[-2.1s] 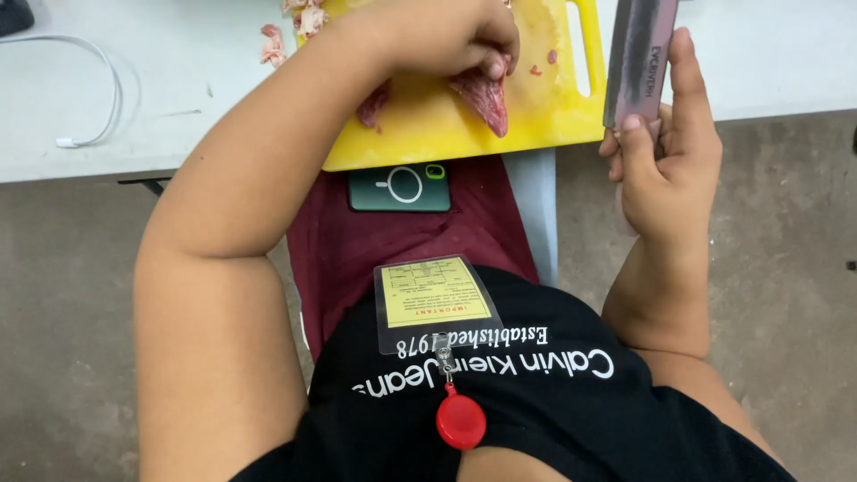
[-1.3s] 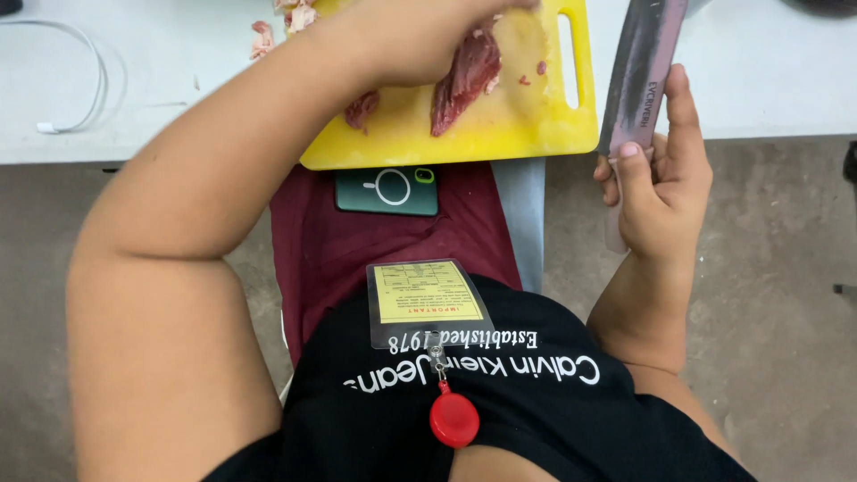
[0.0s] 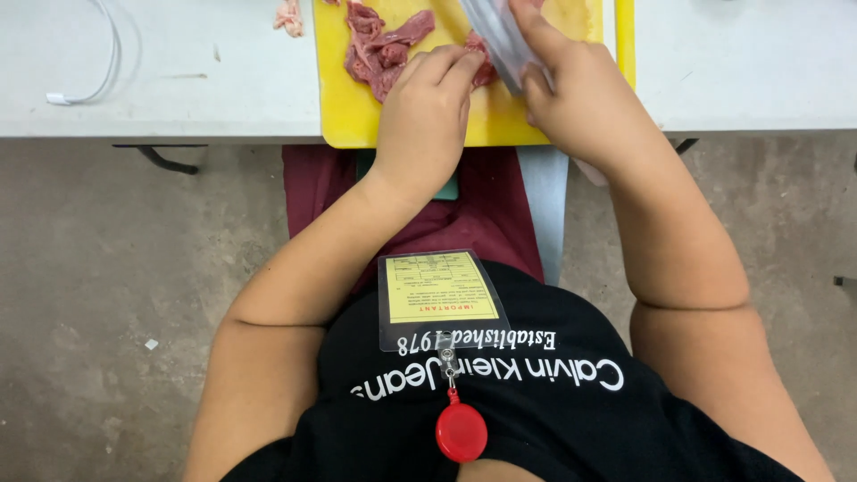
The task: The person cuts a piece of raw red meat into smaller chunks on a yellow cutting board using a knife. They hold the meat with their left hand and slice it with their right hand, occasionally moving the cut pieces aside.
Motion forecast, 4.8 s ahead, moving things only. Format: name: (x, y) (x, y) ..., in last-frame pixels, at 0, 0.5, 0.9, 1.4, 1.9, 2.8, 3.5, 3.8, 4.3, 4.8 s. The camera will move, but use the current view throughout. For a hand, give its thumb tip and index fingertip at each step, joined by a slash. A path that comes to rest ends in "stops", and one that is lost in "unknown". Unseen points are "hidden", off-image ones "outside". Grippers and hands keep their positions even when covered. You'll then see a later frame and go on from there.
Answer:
pink-handled kitchen knife: (509, 51) (510, 55) (511, 81) (498, 98) (507, 119) (504, 118) (538, 62) (523, 51) (523, 59) (516, 65)
large piece of lean red meat: (482, 59) (473, 48) (458, 54) (469, 43) (472, 47) (472, 47) (472, 47) (481, 54) (483, 46) (473, 49)
left hand: (464, 84)/(479, 55) (458, 85)/(467, 63) (442, 94)/(461, 68) (446, 88)/(454, 86) (448, 68)/(473, 27) (441, 87)/(440, 82) (435, 39)/(440, 26) (463, 83)/(477, 54) (468, 75)/(477, 45) (469, 86)/(471, 56)
right hand: (537, 74)/(510, 1) (533, 74)/(500, 10) (529, 97)/(503, 33) (516, 117)/(495, 59) (540, 152)/(512, 92) (542, 155)/(517, 94) (561, 87)/(547, 15) (544, 64)/outside (545, 82)/(523, 15) (534, 83)/(506, 15)

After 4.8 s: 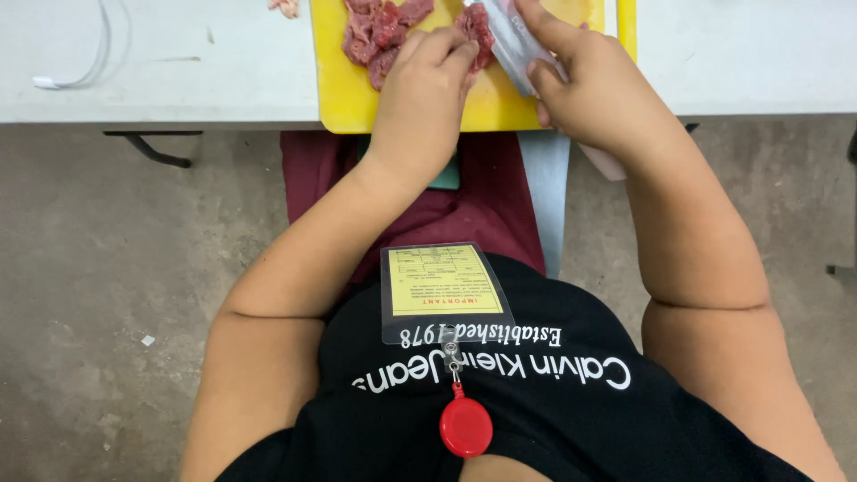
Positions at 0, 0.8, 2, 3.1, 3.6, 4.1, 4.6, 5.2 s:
pink-handled kitchen knife: (522, 51) (515, 77) (508, 86) (515, 100) (524, 113) (584, 79) (539, 30) (527, 25)
large piece of lean red meat: (482, 32) (505, 14) (501, 19) (501, 19) (501, 19) (501, 19) (508, 26) (494, 26)
left hand: (473, 72)/(475, 41) (455, 74)/(463, 68) (454, 87)/(472, 64) (442, 74)/(443, 73) (429, 63)/(431, 59) (428, 18)/outside (482, 54)/(490, 26) (480, 57)/(488, 30)
right hand: (541, 69)/outside (534, 97)/(513, 35) (528, 108)/(500, 40) (547, 136)/(520, 68) (573, 150)/(529, 91) (610, 103)/(594, 33) (568, 42)/outside (551, 41)/outside

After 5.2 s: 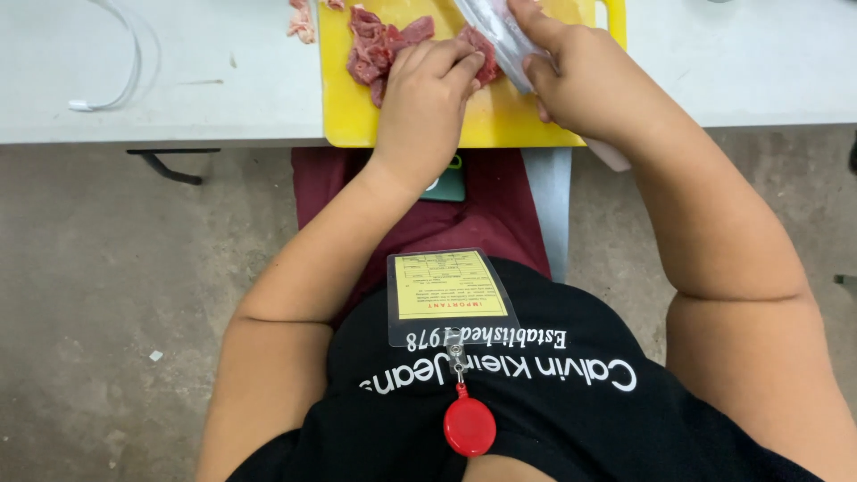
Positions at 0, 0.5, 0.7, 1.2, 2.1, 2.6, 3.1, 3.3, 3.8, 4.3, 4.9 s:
pink-handled kitchen knife: (516, 51) (506, 69) (514, 93) (512, 88) (499, 79) (499, 101) (499, 110) (508, 120) (546, 108) (532, 57) (518, 45)
large piece of lean red meat: (483, 54) (467, 50) (505, 34) (514, 31) (510, 28) (499, 41) (502, 46) (504, 44) (488, 54) stops
left hand: (474, 80)/(481, 56) (470, 85)/(473, 63) (470, 85)/(473, 63) (448, 96)/(464, 74) (435, 82)/(447, 69) (417, 73)/(446, 28) (432, 67)/(479, 27) (440, 67)/(478, 40) (376, 59)/(388, 52) (404, 82)/(454, 34) (473, 72)/(482, 42)
right hand: (538, 65)/(514, 6) (527, 90)/(505, 22) (533, 112)/(517, 48) (531, 106)/(514, 38) (513, 97)/(494, 34) (520, 116)/(499, 56) (524, 127)/(498, 64) (534, 143)/(509, 80) (583, 147)/(559, 80) (556, 70)/(531, 6) (538, 55)/(521, 55)

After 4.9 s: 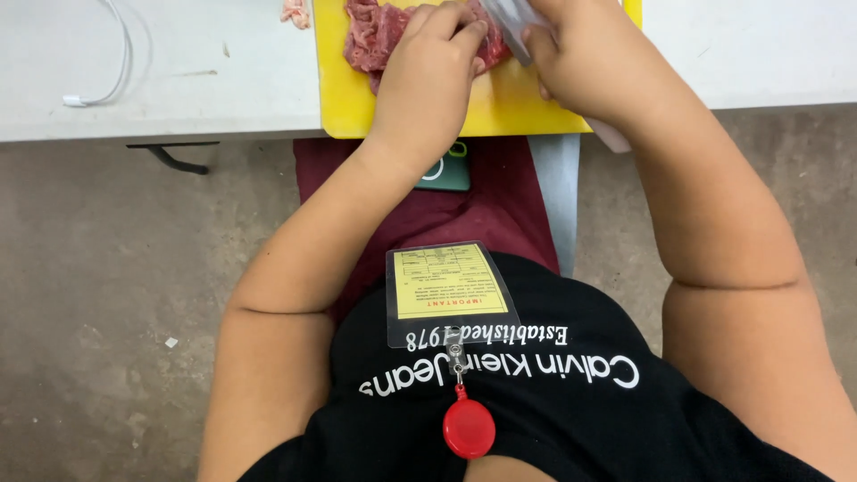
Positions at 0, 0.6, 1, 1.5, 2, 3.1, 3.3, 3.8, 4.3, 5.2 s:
pink-handled kitchen knife: (520, 27) (519, 47) (506, 46) (501, 38) (501, 45) (499, 72) (499, 80) (508, 98) (546, 100) (497, 56)
large piece of lean red meat: (491, 37) (488, 37) (478, 37) (474, 32) (472, 34) (481, 35) (479, 45) (500, 34) outside outside
bunch of meat slices: (378, 36) (378, 36) (378, 36) (378, 36) (378, 36) (378, 36) (378, 36) (378, 36) (378, 36) (412, 44)
left hand: (472, 57)/(481, 24) (475, 59)/(478, 42) (459, 63)/(467, 61) (442, 71)/(452, 74) (444, 73)/(451, 74) (451, 74)/(456, 71) (453, 73)/(456, 69) (454, 57)/(469, 31) (432, 53)/(422, 52) (373, 76)/outside
right hand: (540, 37)/(523, 37) (534, 61)/(505, 23) (524, 54)/(504, 49) (518, 52)/(489, 30) (517, 59)/(486, 30) (513, 85)/(485, 23) (514, 89)/(487, 37) (529, 121)/(504, 53) (579, 154)/(560, 78) (524, 84)/(506, 2)

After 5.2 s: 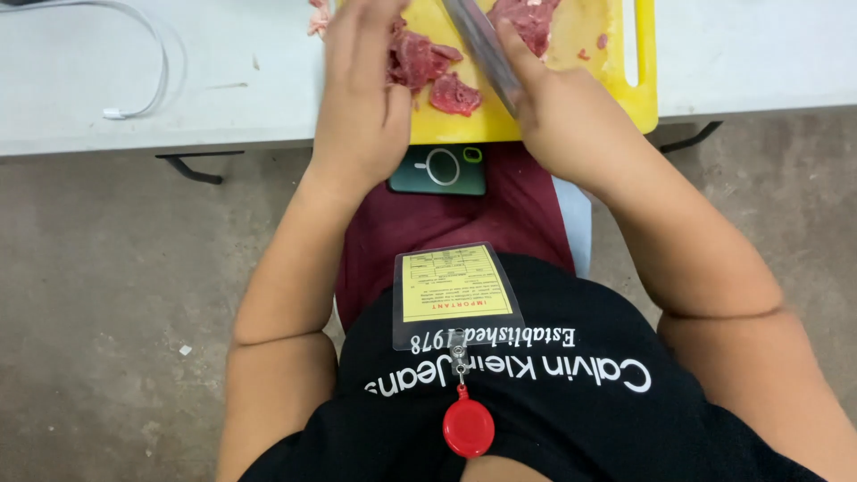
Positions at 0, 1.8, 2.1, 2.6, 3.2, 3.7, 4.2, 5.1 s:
pink-handled kitchen knife: (498, 70) outside outside outside (622, 22) (605, 30) (486, 71) (492, 81)
large piece of lean red meat: (526, 20) (526, 20) (526, 20) (526, 20) (517, 26) (496, 40) (447, 61) (460, 71)
left hand: (384, 89)/outside outside (403, 70)/(415, 31) unknown
right hand: (523, 94)/(506, 21) (654, 30)/outside (655, 38)/outside (654, 22)/outside (624, 47)/outside (603, 57)/outside (511, 98)/(498, 18) (505, 99)/(502, 24)

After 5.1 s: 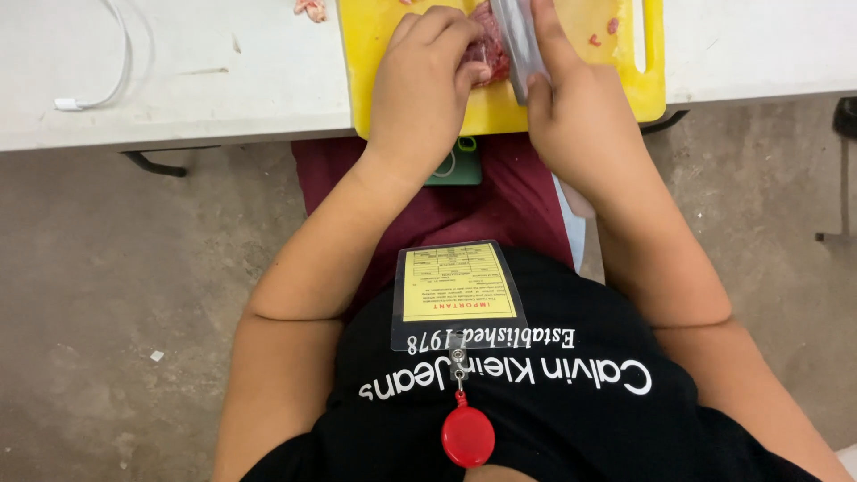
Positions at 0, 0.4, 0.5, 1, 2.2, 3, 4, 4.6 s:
pink-handled kitchen knife: (525, 60) (532, 80) (527, 61) (523, 57) (525, 76) (507, 57) (512, 105) (514, 94)
large piece of lean red meat: (490, 48) (488, 48) (485, 44) (487, 45) (481, 46) outside (500, 18) (498, 10)
small red meat slice: hidden hidden hidden hidden hidden (474, 42) (478, 72) (455, 74)
left hand: (483, 68)/(481, 33) (473, 66)/(473, 30) (463, 67)/(472, 32) (460, 68)/(470, 36) (453, 60)/(462, 39) (455, 59)/(466, 42) (457, 44)/(480, 25) (437, 74)/(444, 61)
right hand: (539, 80)/outside (544, 103)/(538, 17) (538, 85)/outside (533, 79)/(512, 4) (533, 98)/(513, 12) (525, 84)/outside (543, 142)/(514, 63) (547, 121)/(511, 43)

